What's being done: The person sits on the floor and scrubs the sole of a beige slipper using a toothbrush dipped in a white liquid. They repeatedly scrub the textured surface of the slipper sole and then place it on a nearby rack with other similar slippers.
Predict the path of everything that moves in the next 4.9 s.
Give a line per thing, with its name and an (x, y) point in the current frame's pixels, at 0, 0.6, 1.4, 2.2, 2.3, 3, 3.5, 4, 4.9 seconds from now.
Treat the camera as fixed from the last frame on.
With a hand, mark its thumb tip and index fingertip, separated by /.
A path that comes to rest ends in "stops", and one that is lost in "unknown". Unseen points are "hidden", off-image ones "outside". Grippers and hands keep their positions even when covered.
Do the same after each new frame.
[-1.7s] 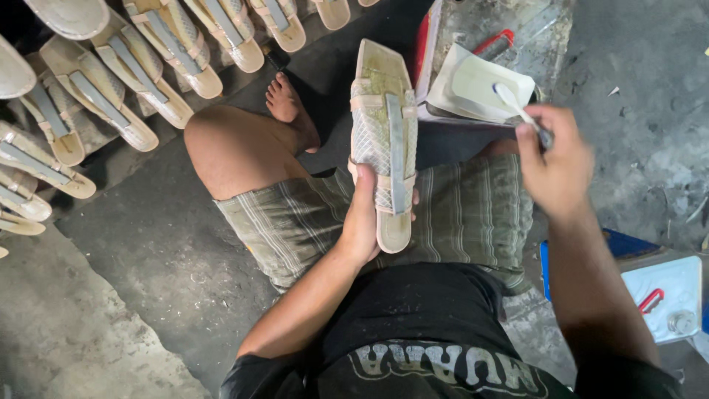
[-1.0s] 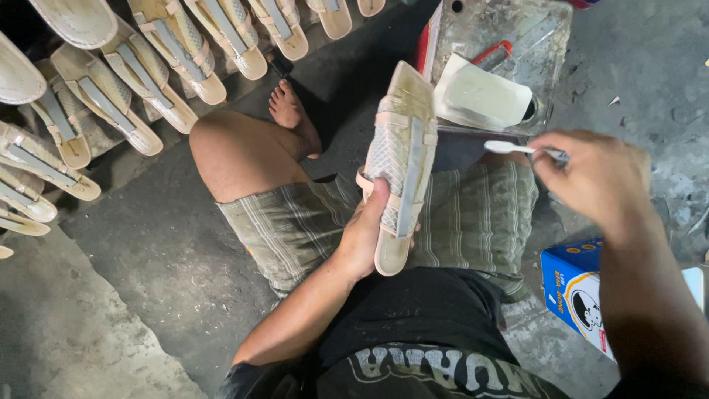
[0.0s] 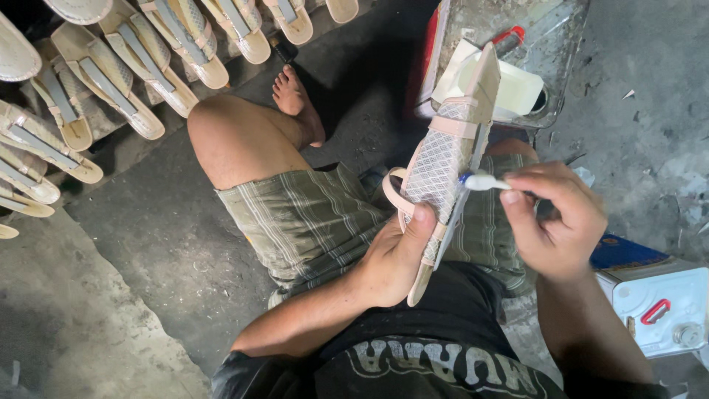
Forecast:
white and blue toothbrush: (512, 186) (504, 195) (494, 206) (504, 189) (495, 200) (480, 231) (479, 240) (471, 263) (502, 258)
beige mesh slipper: (449, 175) (449, 172) (435, 165) (440, 185) (432, 178) (410, 167) (414, 164) (405, 160) (412, 162)
left hand: (422, 211)/(452, 203) (420, 218)/(451, 214) (405, 219)/(449, 229) (400, 229)/(452, 240) (396, 228)/(449, 236) (393, 223)/(440, 229) (397, 224)/(438, 215) (388, 215)/(436, 217) (391, 204)/(440, 214)
right hand: (506, 184)/(516, 178) (496, 194)/(507, 187) (493, 206)/(504, 200) (503, 197)/(512, 183) (492, 202)/(502, 191) (481, 233)/(485, 222) (482, 241)/(485, 232) (472, 261)/(476, 251) (470, 262)/(486, 236)

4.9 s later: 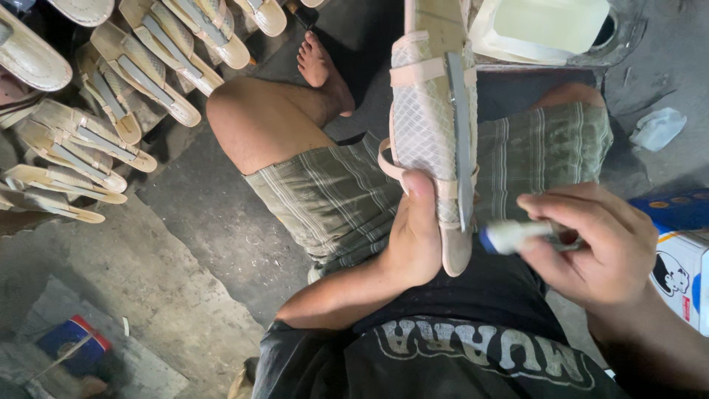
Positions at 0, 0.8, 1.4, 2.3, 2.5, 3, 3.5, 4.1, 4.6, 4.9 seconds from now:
white and blue toothbrush: (543, 232) (604, 97) (664, 62) (510, 209) (509, 213) (544, 137) (549, 149) (568, 168) (620, 18) (675, 63)
beige mesh slipper: (434, 124) (466, 127) (416, 122) (442, 119) (445, 125) (488, 182) (471, 206) (467, 222) (443, 185) (432, 178)
left hand: (409, 174)/(471, 181) (480, 154)/(451, 86) (441, 165)/(403, 146) (455, 188)/(447, 185) (466, 179)/(443, 173) (479, 221)/(469, 144) (474, 219)/(475, 112) (461, 206)/(466, 109) (413, 146)/(427, 131) (405, 143)/(425, 140)
right hand: (503, 236)/(523, 207) (569, 101)/(597, 86) (612, 59)/(619, 54) (505, 212)/(509, 199) (505, 217)/(509, 206) (543, 149)/(549, 134) (552, 154)/(563, 138) (588, 166)/(591, 153) (570, 35)/(576, 0) (625, 55)/(628, 51)

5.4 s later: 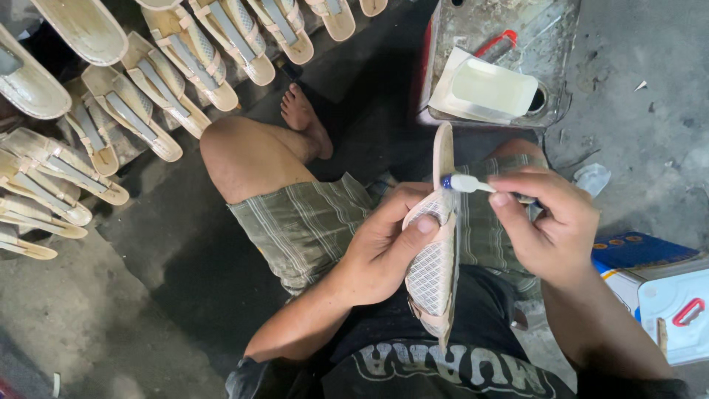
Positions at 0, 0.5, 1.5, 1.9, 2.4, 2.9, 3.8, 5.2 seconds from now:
white and blue toothbrush: (494, 190) (502, 189) (516, 92) (549, 93) (479, 231) (473, 255) (481, 279) (576, 130)
beige mesh slipper: (435, 242) (438, 248) (435, 253) (407, 224) (426, 215) (421, 209) (421, 210) (487, 145)
left hand: (429, 223)/(442, 213) (432, 230)/(444, 220) (403, 202)/(432, 199) (379, 181)/(406, 175) (407, 200)/(419, 198) (405, 191)/(420, 190) (401, 187)/(421, 186) (456, 227)/(439, 183)
right hand: (495, 197)/(499, 186) (505, 194)/(508, 184) (518, 103)/(519, 94) (519, 95)/(519, 91) (483, 229)/(481, 216) (473, 254)/(478, 247) (479, 272)/(481, 266) (580, 128)/(547, 98)

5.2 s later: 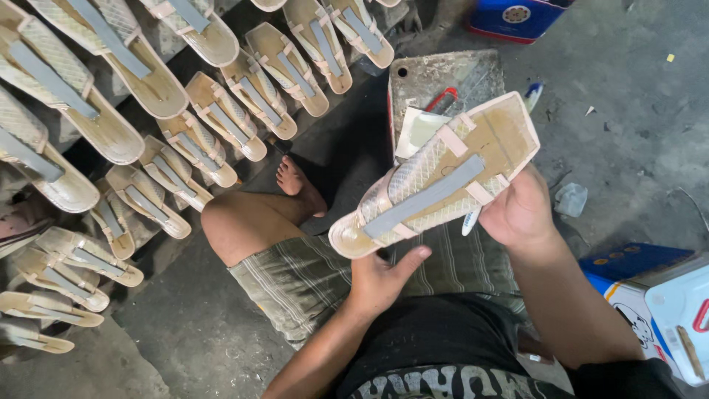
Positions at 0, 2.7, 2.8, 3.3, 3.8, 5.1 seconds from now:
white and blue toothbrush: (504, 155) (537, 237) (500, 240) (449, 220) (465, 130) (418, 232)
beige mesh slipper: hidden outside (122, 96) (357, 211) (364, 242) (358, 211)
left hand: (425, 250)/(405, 215) outside (234, 181)/(232, 169) (282, 215)/(319, 171) (340, 245)/(331, 207) (391, 257)/(362, 233)
right hand: (505, 153)/(475, 135) (501, 229)/(506, 227) (464, 236)/(474, 234) (418, 249)/(437, 237) (460, 132)/(456, 120) (422, 240)/(419, 227)

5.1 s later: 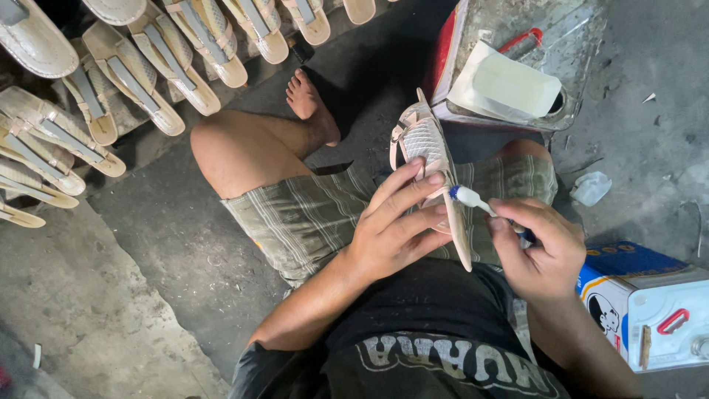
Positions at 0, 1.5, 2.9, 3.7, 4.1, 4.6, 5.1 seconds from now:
white and blue toothbrush: (493, 213) (507, 237) (562, 88) (497, 203) (496, 216) (502, 233) (505, 189)
beige mesh slipper: (434, 175) (461, 216) (416, 233) (447, 245) (452, 255) (452, 258) (457, 272)
left hand: (455, 233)/(441, 205) (464, 275)/(444, 190) (385, 176)/(423, 184) (428, 204)/(434, 150) (437, 221)/(442, 162) (431, 213)/(437, 159) (433, 231)/(447, 171)
right hand: (494, 221)/(497, 208) (503, 236)/(510, 228) (533, 77)/(532, 70) (502, 204)/(500, 190) (497, 215)/(497, 203) (502, 226)/(504, 218) (505, 203)/(505, 189)

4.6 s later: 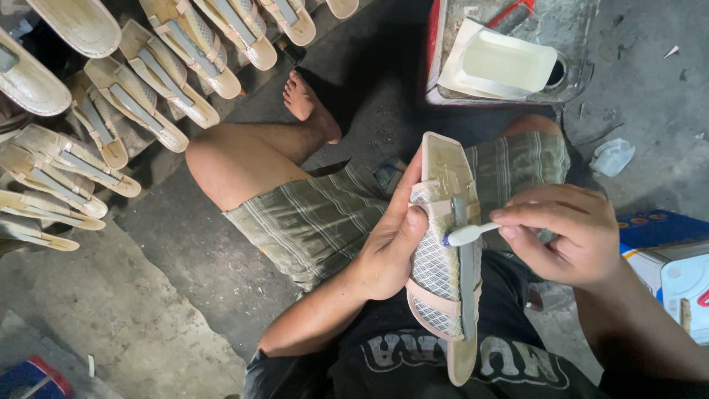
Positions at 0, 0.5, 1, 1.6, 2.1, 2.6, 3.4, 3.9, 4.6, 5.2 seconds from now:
white and blue toothbrush: (498, 225) (500, 178) (498, 173) (533, 223) (506, 181) (570, 63) (509, 155) (494, 187) (495, 196) (490, 230)
beige mesh slipper: (446, 257) (451, 271) (438, 255) (413, 139) (399, 134) (394, 161) (454, 186) (438, 169) (427, 156) (419, 150)
left hand: (417, 214)/(425, 154) (420, 233)/(436, 166) (392, 211)/(414, 150) (345, 157)/(366, 126) (372, 174)/(434, 155) (370, 176)/(411, 169) (422, 220)/(462, 226) (413, 218)/(456, 223) (409, 222)/(447, 194) (402, 213)/(451, 206)
right hand: (499, 217)/(499, 210) (501, 192)/(499, 179) (497, 190)/(495, 176) (476, 245)/(471, 220) (497, 186)/(497, 164) (539, 66)/(536, 56) (510, 163)/(515, 152) (497, 190)/(502, 181) (498, 199)/(505, 193) (493, 227)/(494, 219)

